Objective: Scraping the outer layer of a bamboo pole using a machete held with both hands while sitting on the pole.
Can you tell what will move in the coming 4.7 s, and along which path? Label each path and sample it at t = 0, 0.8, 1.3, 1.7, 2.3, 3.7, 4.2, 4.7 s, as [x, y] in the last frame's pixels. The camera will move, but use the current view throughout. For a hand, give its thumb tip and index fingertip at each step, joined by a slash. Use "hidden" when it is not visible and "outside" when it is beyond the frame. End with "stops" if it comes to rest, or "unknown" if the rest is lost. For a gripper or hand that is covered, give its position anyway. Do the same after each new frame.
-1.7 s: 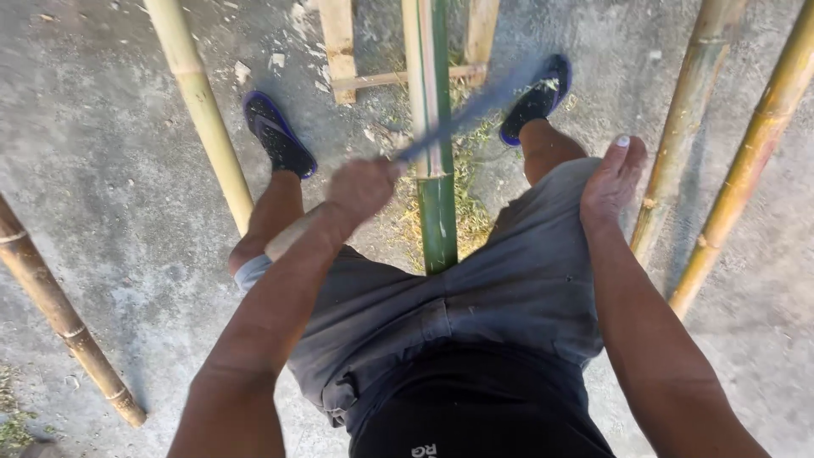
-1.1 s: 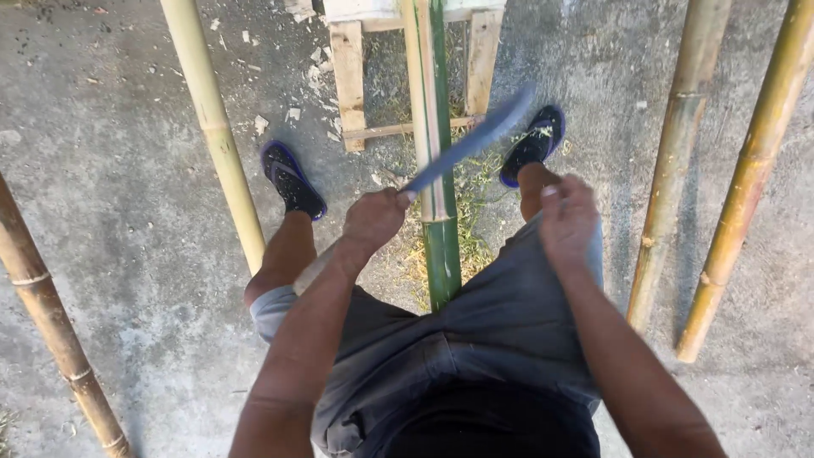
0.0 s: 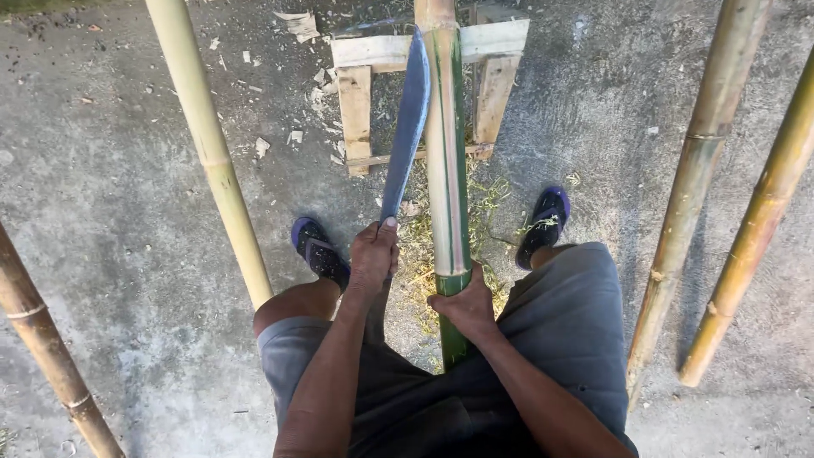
machete with wooden handle: [394, 191] [392, 138] [394, 33] [395, 5] [403, 91] [400, 126] [383, 15] [391, 40]
left hand: [393, 218]/[394, 240] [379, 159]/[374, 166] [392, 34]/[371, 64] [397, 8]/[369, 34] [401, 97]/[375, 114] [388, 132]/[353, 150] [379, 25]/[347, 45] [380, 45]/[351, 63]
right hand: [430, 299]/[461, 261] [475, 203]/[487, 176] outside outside [498, 78]/[520, 47] [504, 117]/[528, 90] [501, 11]/[521, 10] [507, 21]/[518, 12]

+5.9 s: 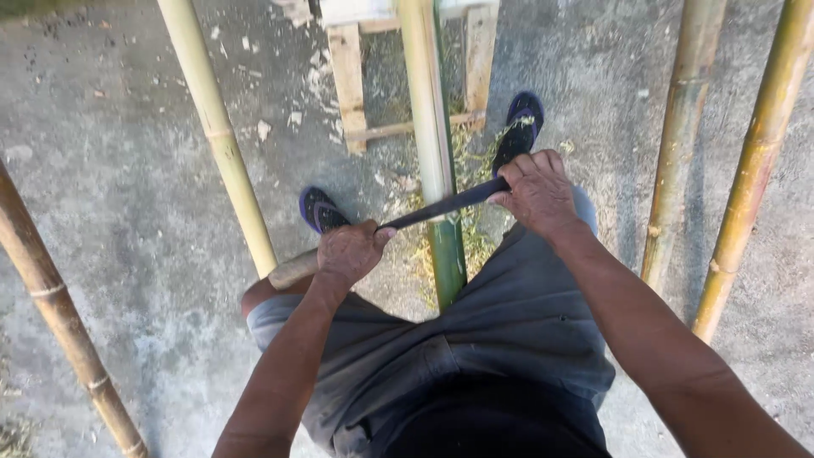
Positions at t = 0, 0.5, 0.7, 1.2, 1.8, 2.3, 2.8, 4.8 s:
machete with wooden handle: [407, 220] [398, 151] [404, 184] [405, 193] [412, 185] [419, 211] [422, 236] outside
left hand: [391, 226]/[370, 233] [383, 161]/[365, 176] [386, 194]/[367, 208] [389, 205]/[369, 211] [399, 198]/[381, 206] [405, 218]/[389, 221] [412, 236]/[395, 239] outside
right hand: [490, 198]/[503, 170] [481, 131]/[496, 101] [482, 165]/[497, 140] [483, 176]/[498, 150] [509, 165]/[535, 120] [568, 186]/[610, 162] [580, 182]/[621, 160] unknown

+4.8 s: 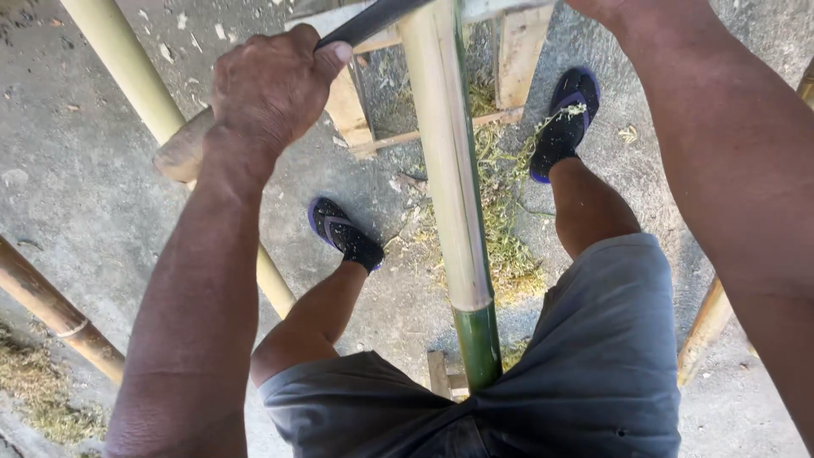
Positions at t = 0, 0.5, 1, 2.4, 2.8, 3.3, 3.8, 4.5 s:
machete with wooden handle: [359, 28] [385, 65] [420, 212] [447, 330] [451, 327] [446, 270] [244, 201] [466, 349]
left hand: [345, 55]/[310, 68] [373, 94]/[337, 117] [403, 242]/[372, 252] [439, 351]/[415, 344] [447, 361]/[423, 353] [435, 288]/[407, 290] [373, 68]/[341, 75] [460, 361]/[433, 349]

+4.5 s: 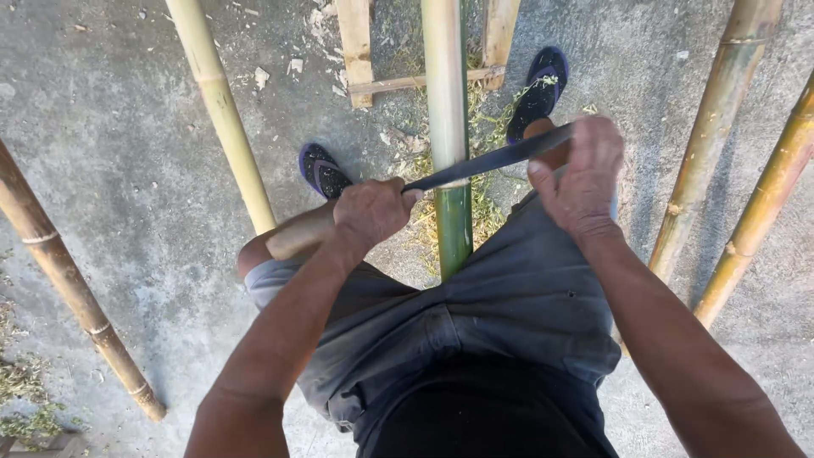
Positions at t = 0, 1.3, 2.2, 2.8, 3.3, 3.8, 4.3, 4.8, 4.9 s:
machete with wooden handle: [426, 183] outside [416, 179] [410, 170] [415, 158] [412, 139] [414, 85] outside outside
left hand: [420, 185]/[398, 191] outside [399, 190]/[374, 187] [398, 176]/[370, 181] [395, 170]/[368, 174] [394, 160]/[367, 165] [363, 126]/[344, 109] outside outside

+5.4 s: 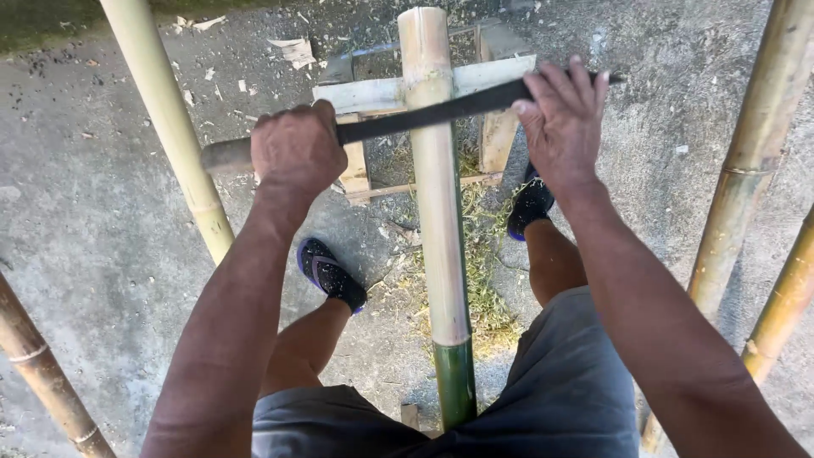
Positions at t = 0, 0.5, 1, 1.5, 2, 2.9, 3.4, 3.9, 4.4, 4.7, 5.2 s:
machete with wooden handle: [410, 120] [407, 86] [409, 99] [407, 114] [406, 117] [398, 87] [404, 85] [400, 86] [376, 125] [373, 116] [384, 107]
left hand: [328, 132]/[321, 131] [322, 117]/[316, 116] [321, 119]/[317, 119] [320, 131]/[318, 131] [321, 148]/[316, 148] [315, 144]/[313, 151] [322, 151]/[322, 153] [319, 139]/[313, 140] [297, 133]/[287, 133] [304, 127]/[291, 128] [310, 126]/[301, 129]
right hand: [518, 98]/[526, 76] [522, 74]/[525, 60] [517, 76]/[526, 54] [506, 68]/[519, 41] [490, 65]/[503, 35] [478, 59]/[492, 29] [479, 62]/[491, 38] [476, 47]/[489, 21] [495, 102]/[502, 81] [500, 103]/[502, 84] [496, 75]/[507, 58]

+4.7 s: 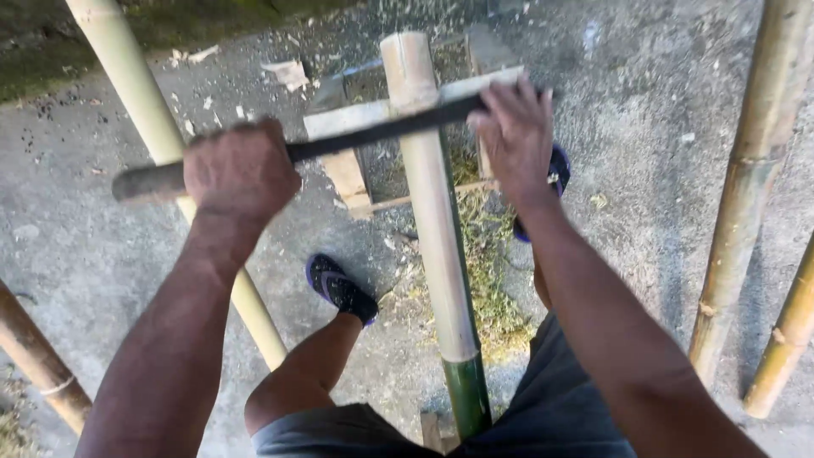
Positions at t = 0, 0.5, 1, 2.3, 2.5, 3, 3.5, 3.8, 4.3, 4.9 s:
machete with wooden handle: [348, 140] [360, 130] [370, 166] [396, 121] [391, 125] [388, 113] [390, 140] [381, 120] [327, 148] [357, 333]
left hand: [279, 157]/[266, 159] [286, 154]/[277, 158] [287, 180]/[284, 182] [307, 171]/[306, 178] [313, 173]/[310, 181] [322, 185]/[314, 185] [331, 213]/[324, 210] [323, 194]/[313, 194] [339, 232]/[327, 224] [418, 415]/[405, 411]
right hand: [476, 121]/[481, 96] [471, 91]/[484, 70] [480, 110]/[486, 89] [469, 95]/[486, 66] [470, 91]/[483, 63] [452, 93]/[467, 63] [441, 104]/[450, 85] [438, 70]/[443, 53] [394, 62]/outside [408, 209]/[420, 160]

